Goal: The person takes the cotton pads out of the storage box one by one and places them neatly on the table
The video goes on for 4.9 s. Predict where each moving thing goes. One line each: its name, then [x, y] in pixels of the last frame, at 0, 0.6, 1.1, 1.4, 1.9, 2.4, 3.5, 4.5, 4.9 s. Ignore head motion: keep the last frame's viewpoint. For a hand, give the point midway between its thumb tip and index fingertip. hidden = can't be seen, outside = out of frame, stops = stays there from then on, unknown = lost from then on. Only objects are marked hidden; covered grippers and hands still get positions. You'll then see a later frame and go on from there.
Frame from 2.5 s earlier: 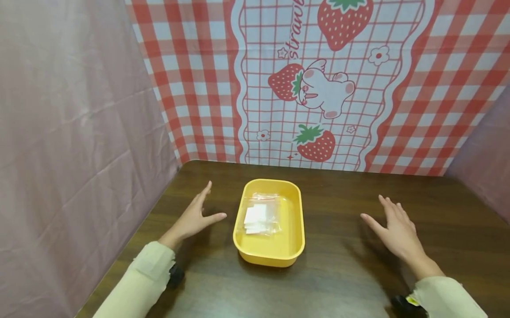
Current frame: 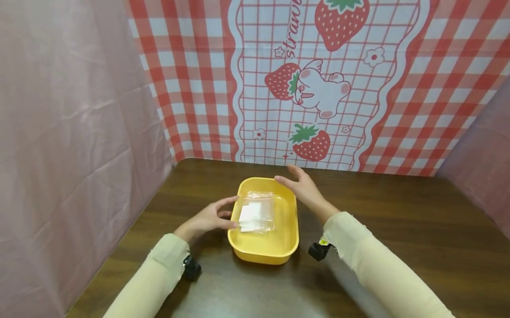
cotton pad in clear zip bag: [257, 211] [257, 211] [257, 211] [257, 211] [253, 213] [253, 210] [261, 196] [297, 197] [311, 204]
right hand: [286, 170] [267, 171] [255, 192] [254, 203] [254, 212] [254, 209] [261, 195] [296, 197] [312, 204]

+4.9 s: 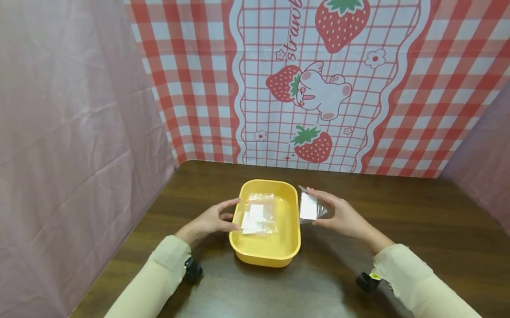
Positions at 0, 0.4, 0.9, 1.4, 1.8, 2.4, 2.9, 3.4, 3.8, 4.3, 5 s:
cotton pad in clear zip bag: [312, 206] [322, 211] [329, 215] stops
right hand: [313, 206] [322, 211] [328, 214] [327, 218] [328, 218] [331, 199] [326, 192] [312, 184] [300, 176] [279, 174] [259, 187]

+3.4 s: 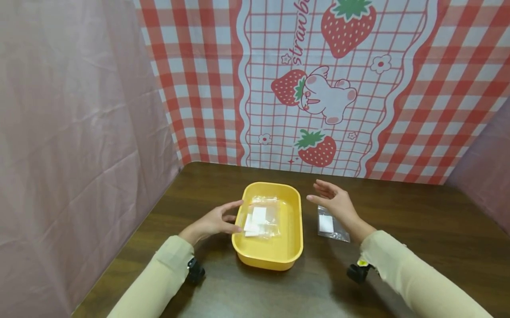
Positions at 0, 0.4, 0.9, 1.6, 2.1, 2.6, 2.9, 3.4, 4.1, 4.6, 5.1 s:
cotton pad in clear zip bag: [265, 215] [265, 215] [265, 215] [265, 215] [265, 215] [263, 214] [263, 213] [263, 204] [275, 200] [296, 206] [317, 220]
right hand: [316, 187] [303, 179] [283, 177] [262, 190] [258, 208] [261, 215] [262, 212] [261, 205] [272, 206] [294, 215] [317, 230]

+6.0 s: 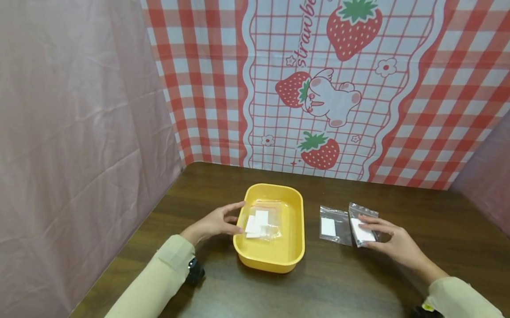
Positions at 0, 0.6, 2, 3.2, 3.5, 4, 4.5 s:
right hand: [364, 235] [368, 235] [372, 220] [339, 209] [327, 205] [309, 197] [292, 189]

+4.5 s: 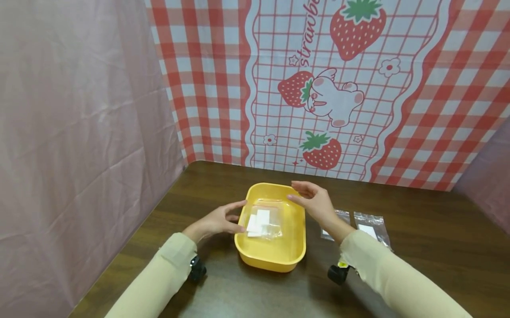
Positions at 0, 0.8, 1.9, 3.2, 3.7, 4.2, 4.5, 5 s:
cotton pad in clear zip bag: [269, 218] [269, 218] [269, 218] [267, 203] [271, 200] [281, 206] [289, 212] [306, 223]
right hand: [294, 189] [272, 178] [262, 207] [266, 204] [269, 201] [278, 207] [286, 212] [302, 225]

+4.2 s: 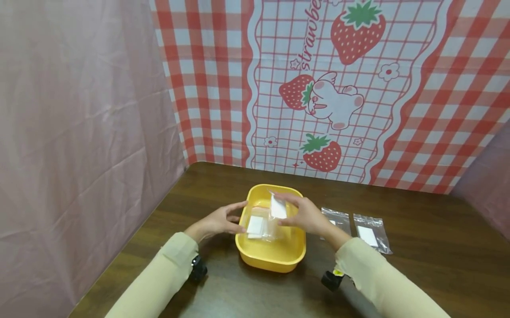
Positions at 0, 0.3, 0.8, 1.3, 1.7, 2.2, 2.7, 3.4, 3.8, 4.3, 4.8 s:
cotton pad in clear zip bag: [282, 207] [290, 212] [306, 223] [325, 240] [341, 252] [367, 261] [391, 257] [412, 244] [410, 242] stops
right hand: [279, 208] [287, 213] [303, 225] [322, 242] [338, 255] [365, 264] [389, 257] [408, 244] [407, 242] [405, 242] [411, 228]

